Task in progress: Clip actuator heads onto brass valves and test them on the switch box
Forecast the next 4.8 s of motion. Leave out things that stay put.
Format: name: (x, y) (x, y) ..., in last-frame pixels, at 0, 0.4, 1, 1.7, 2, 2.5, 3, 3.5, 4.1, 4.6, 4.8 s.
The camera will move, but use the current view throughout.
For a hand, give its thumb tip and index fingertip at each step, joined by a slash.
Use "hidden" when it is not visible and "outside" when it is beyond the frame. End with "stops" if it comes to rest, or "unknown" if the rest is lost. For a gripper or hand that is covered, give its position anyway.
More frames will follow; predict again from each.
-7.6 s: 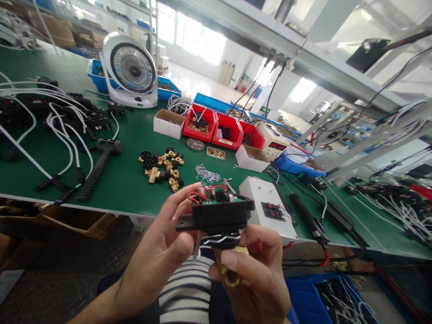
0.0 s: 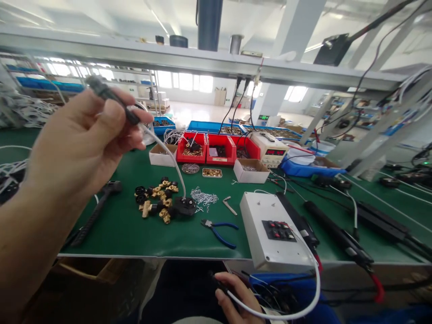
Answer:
black actuator head with white cable: hidden (183, 224) (181, 232) (185, 237) (188, 239) (187, 240) (186, 240) (183, 237) (183, 226) (183, 241) (202, 261)
white test cable with black connector: hidden (321, 313) (331, 322) outside outside outside outside (331, 323) (270, 296) (272, 292) (272, 292)

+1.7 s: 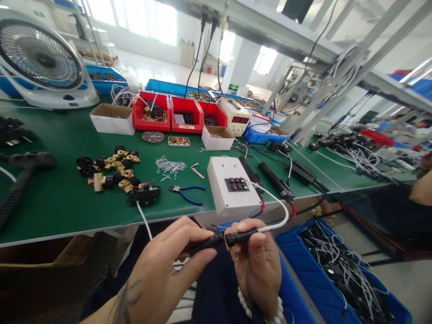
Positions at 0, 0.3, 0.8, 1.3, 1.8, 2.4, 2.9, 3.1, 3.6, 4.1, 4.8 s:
black actuator head with white cable: (144, 194) (149, 196) (147, 197) (146, 197) (142, 196) (149, 193) (149, 204) (162, 215) (163, 237) (169, 239) (160, 240)
white test cable with black connector: (273, 228) (273, 229) (271, 229) (267, 224) (262, 226) (228, 229) (229, 223) stops
left hand: (211, 247)/(216, 245) (208, 243)/(222, 245) (211, 246)/(216, 241) (212, 249)/(215, 243) (211, 248)/(214, 246) (150, 193)/(143, 186) (159, 207)/(151, 194) (168, 225)/(166, 196) (180, 254)/(179, 208) (180, 258)/(180, 207) (180, 263)/(178, 209)
right hand: (259, 232)/(239, 231) (261, 234)/(240, 231) (260, 233)/(241, 231) (253, 231)/(235, 230) (240, 229)/(227, 233) (227, 241)/(235, 256) (221, 163)/(222, 160) (218, 165)/(220, 164) (219, 162)/(221, 162) stops

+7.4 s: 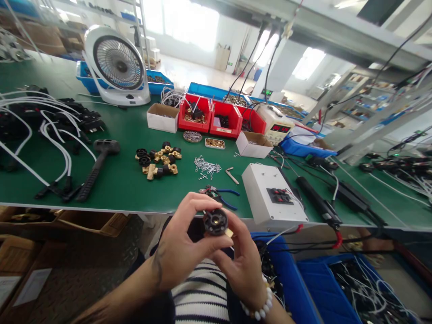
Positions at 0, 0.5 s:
brass valve with black round mount: (217, 223) (225, 240)
left hand: (226, 235)/(219, 207) (243, 262)/(236, 229)
right hand: (210, 242)/(222, 212) (223, 262)/(217, 231)

